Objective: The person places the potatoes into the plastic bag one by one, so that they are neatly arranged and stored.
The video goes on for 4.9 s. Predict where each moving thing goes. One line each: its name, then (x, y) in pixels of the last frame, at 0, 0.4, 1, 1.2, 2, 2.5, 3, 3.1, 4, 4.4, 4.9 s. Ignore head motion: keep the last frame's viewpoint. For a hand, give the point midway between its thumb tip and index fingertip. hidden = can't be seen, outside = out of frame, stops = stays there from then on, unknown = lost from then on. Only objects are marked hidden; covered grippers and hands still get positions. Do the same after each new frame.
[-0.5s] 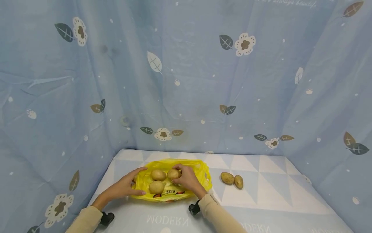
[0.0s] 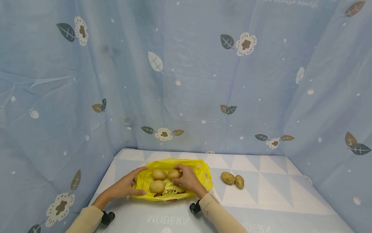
right hand: (171, 175) (176, 168) (199, 166) (206, 167) (228, 176) (228, 177) (236, 179) (236, 180) (226, 179) (227, 178) (227, 174)

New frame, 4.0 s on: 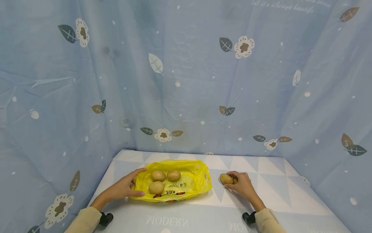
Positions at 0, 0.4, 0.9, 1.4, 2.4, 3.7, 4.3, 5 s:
yellow-brown potato: (226, 179) (226, 178) (228, 174) (225, 173) (216, 172) (200, 174) (193, 176) (185, 180)
right hand: (225, 180) (225, 179) (226, 175) (224, 175) (215, 174) (197, 176) (191, 176) (183, 181)

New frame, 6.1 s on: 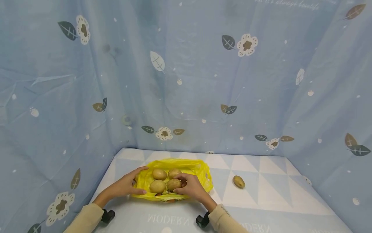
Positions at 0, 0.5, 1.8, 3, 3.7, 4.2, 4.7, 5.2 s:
small oval potato: (239, 182) (239, 182) (239, 182) (239, 182) (239, 181) (239, 180) (236, 177) (233, 177)
right hand: (172, 186) (171, 186) (208, 173) (239, 181) (236, 180) (237, 180) (234, 177) (231, 177)

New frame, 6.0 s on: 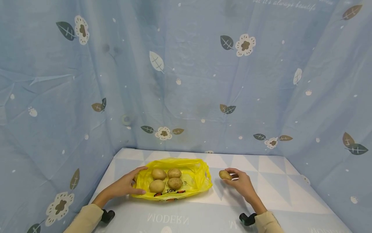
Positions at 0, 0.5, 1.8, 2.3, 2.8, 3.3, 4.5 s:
small oval potato: (225, 175) (219, 174) (204, 173) (198, 174) (191, 176) (188, 178) (188, 179)
right hand: (223, 175) (217, 175) (201, 174) (194, 174) (188, 177) (185, 179) (192, 174)

